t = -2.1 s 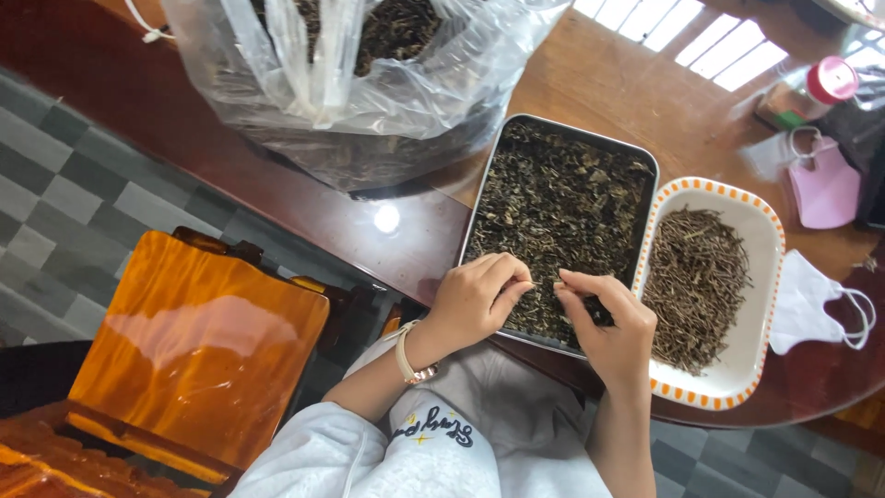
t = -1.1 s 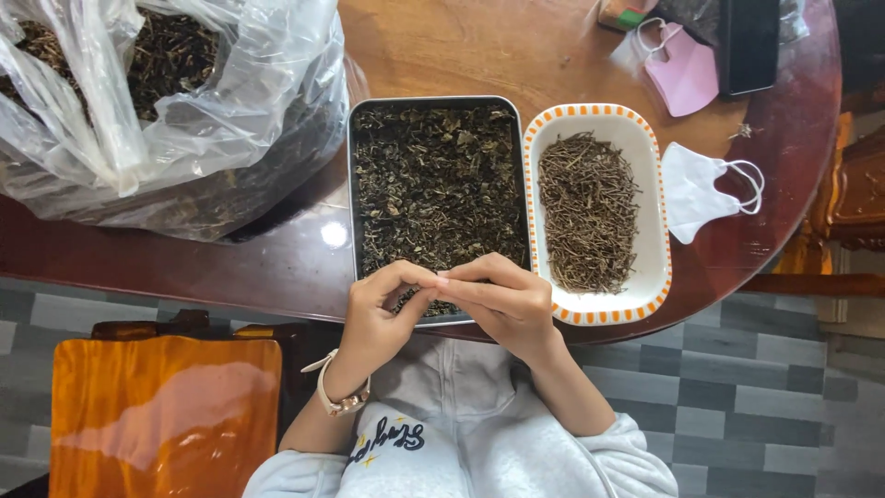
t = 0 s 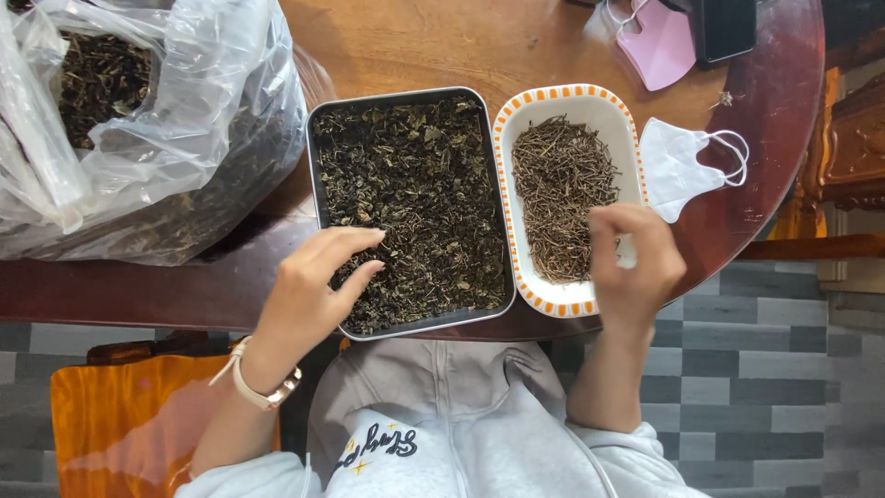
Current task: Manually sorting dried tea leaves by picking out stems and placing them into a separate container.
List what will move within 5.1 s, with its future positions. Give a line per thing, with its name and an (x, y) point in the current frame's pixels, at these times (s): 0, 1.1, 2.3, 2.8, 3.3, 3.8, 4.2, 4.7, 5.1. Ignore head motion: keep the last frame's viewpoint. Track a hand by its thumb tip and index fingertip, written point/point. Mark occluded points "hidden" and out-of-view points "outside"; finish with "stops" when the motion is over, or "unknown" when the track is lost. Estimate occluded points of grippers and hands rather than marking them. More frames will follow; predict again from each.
left hand: (378, 261)/(385, 238) (394, 287)/(405, 248) (409, 286)/(406, 278) (394, 273)/(391, 274) (397, 297)/(394, 293) (392, 276)/(383, 283) (388, 276)/(383, 284) (396, 281)/(402, 280) (422, 287)/(418, 280)
right hand: (595, 211)/(590, 213) (425, 281)/(415, 251) (427, 282)/(428, 292) (445, 264)/(445, 271) (428, 293)/(436, 294) (439, 276)/(447, 281) (420, 282)/(432, 288) (419, 272)/(431, 273) (428, 278)/(430, 279)

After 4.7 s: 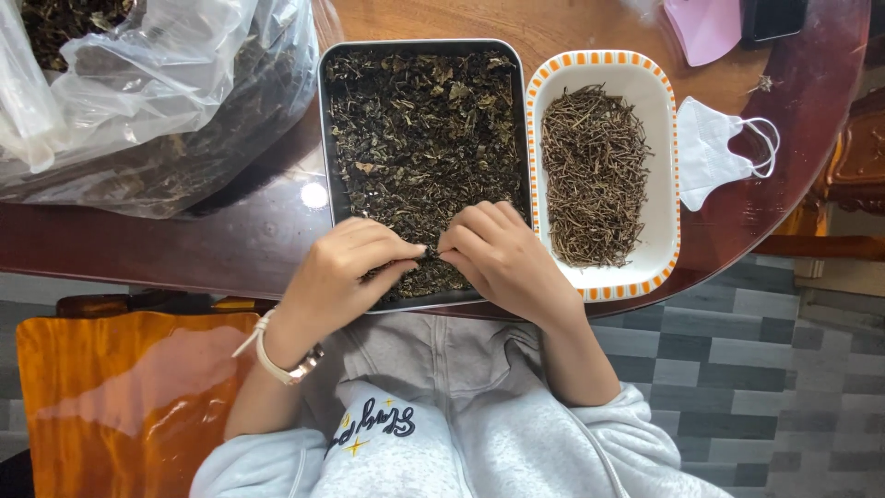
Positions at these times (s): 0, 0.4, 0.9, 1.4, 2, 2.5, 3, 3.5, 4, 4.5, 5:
small dried tea stem: (430, 252) (447, 256) (446, 253) (435, 265) (446, 274) (441, 275) hidden hidden hidden hidden hidden
left hand: (414, 257)/(421, 258) (444, 266)/(442, 259) (427, 252)/(417, 246) (431, 263)/(410, 253) (437, 274)/(421, 265) (444, 274)/(426, 271) (413, 264)/(412, 261) (424, 225)/(431, 202) (406, 236)/(405, 233) (402, 235)/(404, 234) (410, 240)/(414, 241)
right hand: (439, 250)/(451, 251) (453, 257)/(453, 258) (475, 244)/(474, 245) (441, 273)/(444, 273) (453, 264)/(455, 265) (448, 274)/(448, 274) (608, 218)/(610, 205) (571, 224)/(580, 204) (526, 243)/(529, 224) (430, 235)/(428, 247) (431, 244)/(438, 253)

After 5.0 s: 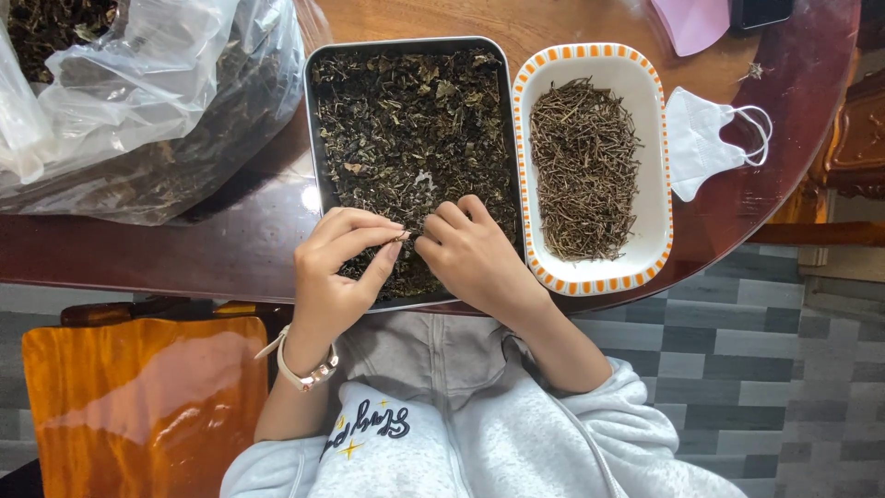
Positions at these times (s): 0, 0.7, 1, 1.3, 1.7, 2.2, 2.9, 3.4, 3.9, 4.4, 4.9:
small dried tea stem: (409, 234) (437, 251) (432, 240) (426, 246) (436, 242) hidden hidden hidden hidden hidden hidden
left hand: (400, 238)/(404, 240) (409, 245)/(414, 249) (408, 251)/(413, 255) (409, 252)/(416, 258) (412, 254)/(417, 256) (420, 257)/(418, 236) (410, 250)/(409, 243) (403, 224)/(400, 214) (404, 229)/(394, 225) (427, 274)/(423, 270) (427, 255)/(419, 254)
right hand: (424, 242)/(431, 251) (447, 246)/(447, 260) (455, 238)/(441, 242) (438, 246)/(437, 250) (452, 233)/(452, 236) (451, 242)/(452, 245) (562, 210)/(562, 213) (557, 216)/(568, 201) (540, 225)/(545, 213) (444, 267)/(440, 278) (452, 261)/(451, 267)

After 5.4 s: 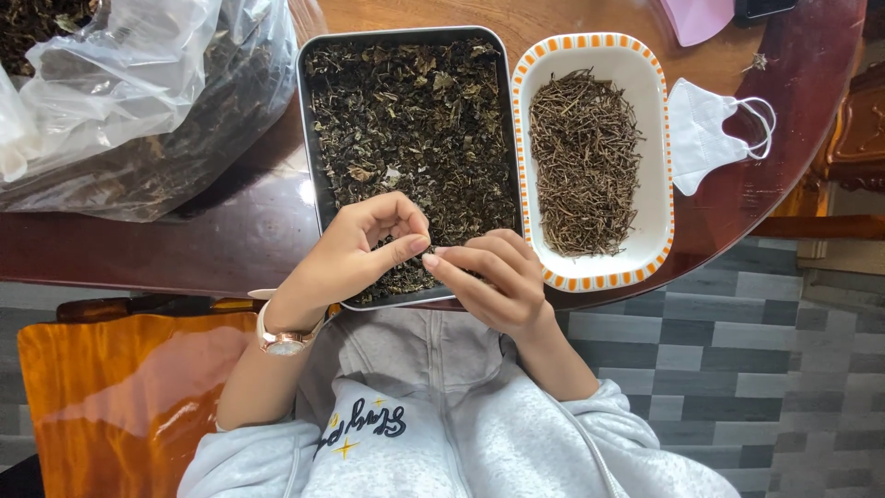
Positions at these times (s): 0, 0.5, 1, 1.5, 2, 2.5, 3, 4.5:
left hand: (429, 242)/(426, 239) (423, 253)/(421, 243) (423, 263)/(420, 248) (434, 256)/(427, 252) (431, 256)/(427, 255) (432, 261)/(429, 256) (440, 266)/(437, 252) (432, 253)/(433, 253)
right hand: (441, 260)/(428, 264) (464, 256)/(463, 258) (456, 261)/(462, 261) (451, 259)/(445, 265) (447, 255)/(443, 263) (440, 257)/(441, 263) (444, 256)/(446, 265) (445, 252)/(443, 258)

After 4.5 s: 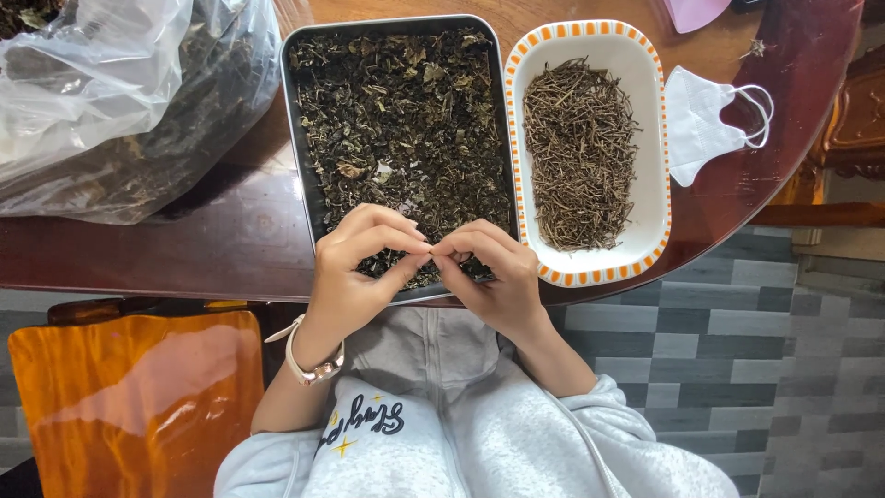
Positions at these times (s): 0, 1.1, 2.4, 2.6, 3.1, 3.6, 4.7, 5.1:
small dried tea stem with leaf: (431, 250) (440, 252) (431, 249) (430, 245) (454, 227) hidden hidden hidden
left hand: (425, 250)/(427, 251) (437, 264)/(437, 249) (430, 257)/(432, 254) (428, 251)/(428, 251) (415, 241)/(412, 243) (442, 251)/(453, 244) (422, 210)/(429, 205) (407, 230)/(409, 218)
right hand: (439, 249)/(437, 256) (443, 250)/(445, 253) (445, 242)/(439, 264) (444, 237)/(438, 256) (469, 226)/(461, 235) (586, 189)/(581, 182) (469, 221)/(467, 227) (466, 223)/(463, 224)

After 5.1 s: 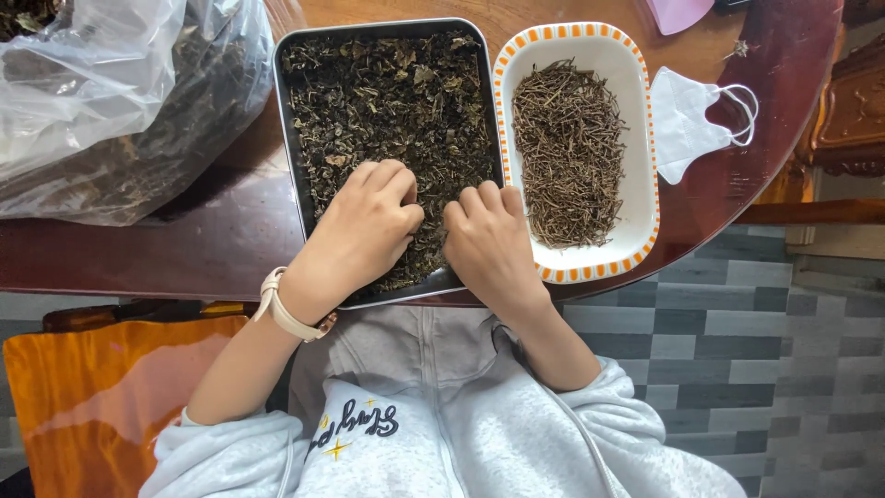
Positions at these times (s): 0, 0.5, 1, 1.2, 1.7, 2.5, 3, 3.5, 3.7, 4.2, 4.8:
small dried tea stem: hidden (448, 226) (446, 224) (443, 229) (441, 232) (438, 238) (436, 233) (472, 233) hidden hidden hidden
left hand: (403, 234)/(404, 221) (402, 232)/(402, 232) (405, 239)/(405, 239) (399, 226)/(399, 231) (405, 227)/(401, 234) (408, 232)/(405, 239) (404, 238)/(403, 248) stops
right hand: (460, 226)/(458, 227) (460, 228)/(454, 233) (463, 222)/(452, 225) (449, 227)/(447, 231) (429, 233)/(439, 239) (446, 236)/(448, 244) (446, 231)/(444, 247) (486, 227)/(480, 237) (571, 205)/(566, 208) (501, 242)/(494, 227) (485, 255)/(450, 223)

